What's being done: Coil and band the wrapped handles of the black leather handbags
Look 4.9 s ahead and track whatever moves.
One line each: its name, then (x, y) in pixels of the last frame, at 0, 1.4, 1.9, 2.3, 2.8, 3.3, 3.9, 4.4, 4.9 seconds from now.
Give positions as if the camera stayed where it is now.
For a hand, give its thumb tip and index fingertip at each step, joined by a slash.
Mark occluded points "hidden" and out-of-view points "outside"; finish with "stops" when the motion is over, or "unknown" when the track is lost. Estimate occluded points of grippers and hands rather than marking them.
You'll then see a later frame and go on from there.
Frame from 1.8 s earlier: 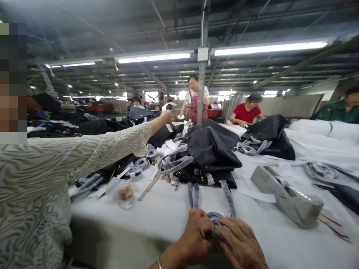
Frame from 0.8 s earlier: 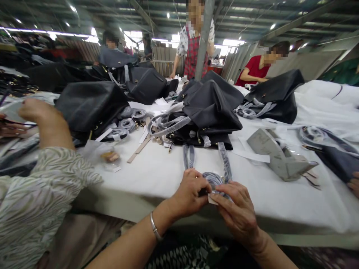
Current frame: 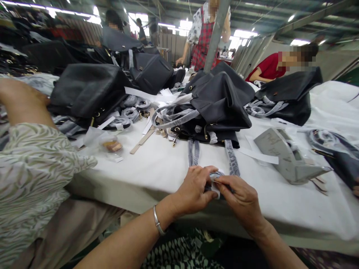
coiled plastic-wrapped bag strap: (216, 180) (226, 188) (227, 187) (225, 189) (220, 188) (215, 183) (213, 182) (216, 183) (217, 185)
left hand: (217, 195)/(218, 176) (216, 196)/(219, 193) (216, 197)/(218, 197) (214, 197)/(216, 198) (215, 196)/(218, 196) (217, 196)/(218, 194) (218, 195)/(214, 193) (217, 193)/(210, 189) (210, 199)/(218, 192)
right hand: (219, 183)/(215, 182) (221, 182)/(214, 184) (220, 177)/(218, 179) (220, 178)/(216, 180) (218, 173)/(214, 174) (220, 179)/(217, 180) (220, 187)/(218, 187) (221, 195)/(216, 197) (219, 211)/(211, 199)

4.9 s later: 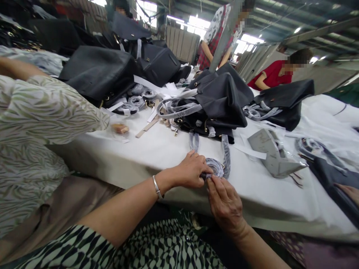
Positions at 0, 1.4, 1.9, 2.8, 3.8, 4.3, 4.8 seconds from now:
left hand: (206, 179)/(214, 174) (207, 180)/(212, 173) (211, 181)/(210, 173) (210, 179)/(213, 170) (212, 177)/(210, 171) (213, 177)/(209, 172) (211, 173)/(211, 168)
right hand: (213, 190)/(207, 179) (301, 151)/(306, 158) (215, 175)/(210, 176) (216, 159)/(215, 164) (215, 163)/(213, 166) (214, 166)/(213, 168) (215, 174)/(211, 173)

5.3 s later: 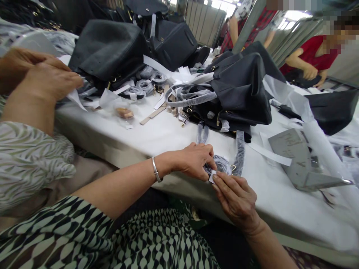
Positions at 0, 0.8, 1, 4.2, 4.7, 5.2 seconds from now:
piece of clear tape: hidden hidden hidden (318, 159) (329, 164) (347, 173)
right hand: (219, 184)/(213, 177) (321, 183)/(310, 171) outside (332, 153)/(326, 156) (334, 161)/(342, 167) (356, 174)/outside

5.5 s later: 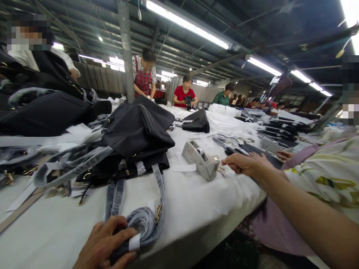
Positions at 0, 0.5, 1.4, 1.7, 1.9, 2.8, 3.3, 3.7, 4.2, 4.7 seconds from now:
coiled plastic-wrapped bag strap: (141, 225) (145, 220) (138, 223) (137, 222) (137, 223) (142, 220) (142, 222) (142, 221) (136, 212) (133, 213)
white paper band: (135, 242) (139, 236) (138, 238) (136, 237) (135, 237) (138, 235) (138, 237) (138, 235) (130, 221) (127, 222)
piece of clear tape: (220, 163) (220, 176) (130, 252) (132, 248) (133, 247) (137, 259) (135, 265) (143, 261) (141, 240) (136, 241)
left hand: (135, 251)/(135, 231) (135, 249)/(136, 231) (132, 248)/(137, 233) (130, 250)/(137, 233) (132, 246)/(137, 232) (137, 247)/(139, 232) (138, 245)/(138, 231) (138, 244)/(138, 231) (136, 226)/(131, 227) (133, 226)/(127, 228)
right hand: (221, 162)/(225, 165) (218, 174)/(223, 179) (131, 247)/(132, 265) (131, 243)/(133, 261) (131, 246)/(134, 265) outside outside outside (152, 242)/(142, 252) (136, 251)/(144, 262)

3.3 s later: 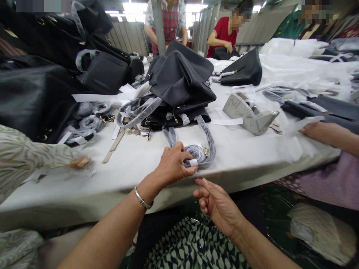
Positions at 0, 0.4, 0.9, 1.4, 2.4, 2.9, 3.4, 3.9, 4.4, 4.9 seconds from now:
coiled plastic-wrapped bag strap: (195, 155) (195, 155) (192, 145) (190, 146) (190, 146) (190, 144) (187, 144) (184, 147) stops
white paper band: (194, 163) (193, 162) (189, 151) (186, 151) (183, 155) (186, 153) (185, 152) (182, 155) stops
piece of clear tape: (196, 176) (200, 176) (201, 162) (197, 162) hidden hidden hidden hidden hidden hidden
left hand: (195, 167)/(193, 160) (195, 167)/(192, 160) (194, 154)/(189, 155) (193, 153)/(187, 155) (190, 162)/(181, 154) (192, 161)/(186, 151) (194, 160)/(186, 153) (190, 161)/(181, 155) (192, 162)/(186, 158) (193, 161)/(188, 155)
right hand: (201, 180)/(197, 182) (199, 183)/(198, 185) (213, 162)/(202, 170) (201, 166)/(205, 175) (188, 154)/(189, 155) (189, 157)/(187, 145) (187, 152)/(190, 141) (185, 155)/(183, 151) stops

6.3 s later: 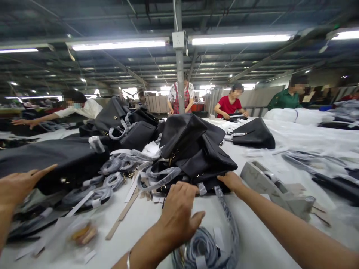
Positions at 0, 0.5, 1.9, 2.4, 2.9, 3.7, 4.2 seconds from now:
black leather handbag: (199, 187) (203, 189) (229, 103) (241, 112) (241, 112) (241, 112) hidden
black leather handbag: (208, 161) (209, 157) (197, 164) (197, 164) (201, 162) (209, 153) (244, 139)
coiled plastic-wrapped bag strap: (199, 249) hidden (208, 164) hidden hidden hidden hidden
white paper band: (201, 262) hidden (210, 171) hidden hidden hidden hidden
left hand: (200, 212)/(200, 195) (207, 157)/(211, 154) (181, 207)/(180, 215) (182, 204)/(183, 209) (154, 177)/(156, 179) (157, 183)/(162, 169) (190, 191)/(200, 196)
right hand: (219, 178)/(222, 181) (212, 173)/(213, 173) (249, 71)/(239, 82) unknown

